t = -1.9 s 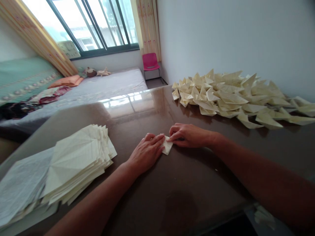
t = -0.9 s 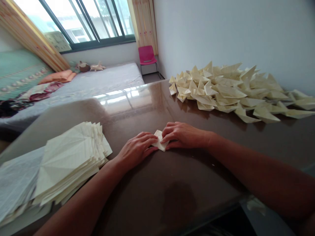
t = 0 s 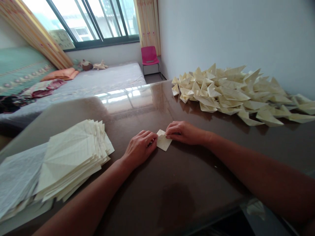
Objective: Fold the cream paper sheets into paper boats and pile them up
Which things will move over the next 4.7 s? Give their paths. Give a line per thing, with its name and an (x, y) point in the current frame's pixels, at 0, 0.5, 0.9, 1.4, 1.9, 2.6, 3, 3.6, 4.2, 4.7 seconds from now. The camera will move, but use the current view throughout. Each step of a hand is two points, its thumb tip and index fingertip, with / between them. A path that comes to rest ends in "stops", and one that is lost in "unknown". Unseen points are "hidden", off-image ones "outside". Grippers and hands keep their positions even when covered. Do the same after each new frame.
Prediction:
folded cream paper boat: (163, 140) (163, 139) (163, 141) (164, 140) (164, 140) (163, 147) (160, 135) stops
left hand: (157, 141)/(158, 141) (156, 136)/(157, 129) (158, 138)/(161, 137) (157, 146)/(163, 140) (153, 146)/(161, 142) (158, 143)/(157, 132) (157, 137)/(152, 135) (156, 141)/(160, 140) (156, 137)/(159, 131) (157, 135)/(160, 129)
right hand: (168, 138)/(166, 140) (165, 133)/(165, 131) (165, 133)/(165, 134) (175, 141)/(167, 137) (174, 138)/(172, 139) (167, 142)/(165, 140) (163, 139)/(163, 126) (168, 137)/(163, 135) (168, 134)/(167, 136) (167, 133)/(166, 131)

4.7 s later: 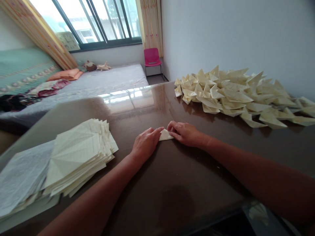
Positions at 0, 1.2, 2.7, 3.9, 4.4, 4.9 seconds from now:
left hand: (160, 135)/(163, 129) (158, 144)/(161, 139) (161, 143)/(159, 139) (160, 135)/(158, 138) (161, 136)/(163, 134) (162, 136)/(163, 129)
right hand: (171, 133)/(169, 131) (175, 140)/(168, 136) (170, 147)/(166, 134) (165, 136)/(163, 128) (167, 131)/(165, 131) (166, 132)/(167, 131)

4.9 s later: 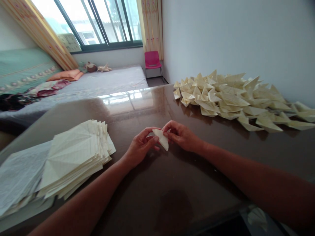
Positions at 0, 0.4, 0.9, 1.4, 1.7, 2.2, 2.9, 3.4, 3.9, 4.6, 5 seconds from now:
folded cream paper boat: (162, 138) (162, 142) (163, 143) (162, 143) (162, 144) (163, 146) (163, 146) (163, 146) (162, 147) (163, 145) (163, 151)
left hand: (160, 138)/(160, 131) (161, 141)/(162, 135) (161, 146)/(164, 137) (158, 143)/(158, 140) (157, 144)/(158, 142) (157, 146)/(159, 147) (157, 149)/(164, 148) (157, 149)/(166, 147) (157, 148)/(166, 145) (163, 149)/(163, 138) (161, 145)/(160, 140)
right hand: (164, 134)/(164, 134) (161, 147)/(162, 136) (163, 144)/(160, 137) (164, 143)/(159, 137) (166, 143)/(161, 136) (169, 146)/(165, 144) (167, 148)/(164, 150) (171, 150)/(165, 152) (170, 151)/(163, 154) (165, 146)/(162, 140) (164, 148)/(162, 142)

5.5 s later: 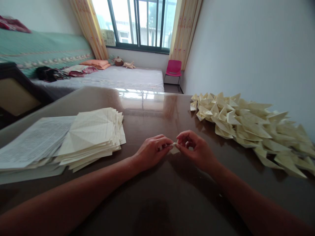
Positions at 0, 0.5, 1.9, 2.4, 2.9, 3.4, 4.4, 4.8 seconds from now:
folded cream paper boat: (174, 147) (173, 149) (175, 137) (173, 137) (176, 147) (174, 149) (172, 142) (172, 146)
left hand: (172, 148)/(173, 148) (172, 148)/(172, 145) (162, 134)/(162, 134) (170, 144)/(161, 145) (169, 149)/(167, 152) (171, 152)/(170, 153) (171, 147)/(168, 143) (171, 143)/(168, 149)
right hand: (176, 145)/(177, 140) (175, 147)/(174, 148) (187, 132)/(186, 134) (186, 134)/(185, 136) (180, 143)/(177, 140) (178, 148)/(179, 151) (175, 146)/(179, 151) (175, 143)/(177, 154)

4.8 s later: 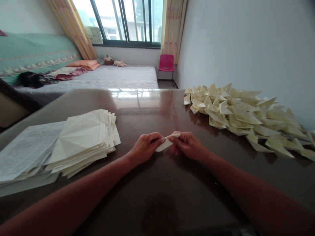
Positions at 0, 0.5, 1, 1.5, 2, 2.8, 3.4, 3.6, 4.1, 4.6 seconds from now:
folded cream paper boat: (167, 142) (165, 134) (161, 136) (175, 119) outside outside outside outside hidden hidden
left hand: (165, 139)/(163, 146) (165, 141)/(162, 139) (165, 142)/(164, 133) (162, 135)/(160, 127) (162, 139)/(162, 134) (162, 139)/(163, 136) (162, 140)/(162, 136) (163, 141)/(162, 138) (159, 153)/(164, 151) (91, 155)/(94, 137)
right hand: (169, 138)/(172, 149) (172, 133)/(173, 142) (174, 133)/(170, 130) (188, 120)/(188, 119) outside outside outside outside (191, 150)/(184, 143) (181, 145)/(174, 141)

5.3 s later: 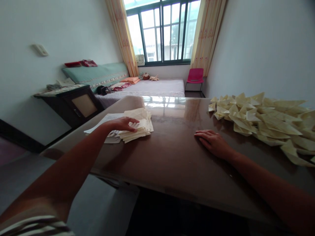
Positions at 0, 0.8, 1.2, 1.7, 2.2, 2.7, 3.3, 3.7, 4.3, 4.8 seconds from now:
cream lined paper sheet: (134, 119) (134, 120) (134, 121) (133, 122) (182, 138) (186, 131) (185, 137) stops
left hand: (137, 131)/(138, 123) (134, 127)/(135, 125) (142, 128)/(140, 119) (137, 119)/(137, 120) (185, 151)/(187, 150) (171, 118)/(175, 127) (175, 133)/(177, 132) (173, 134)/(177, 133) (183, 148)/(189, 139) (178, 148)/(179, 135)
right hand: (201, 139)/(194, 136) (201, 139)/(195, 135) (201, 139)/(195, 135) (201, 139)/(195, 135) (195, 148)/(188, 136) (194, 135)/(198, 142) (193, 135)/(190, 133) (193, 135)/(190, 133) (192, 135)/(189, 134) (183, 156)/(184, 136)

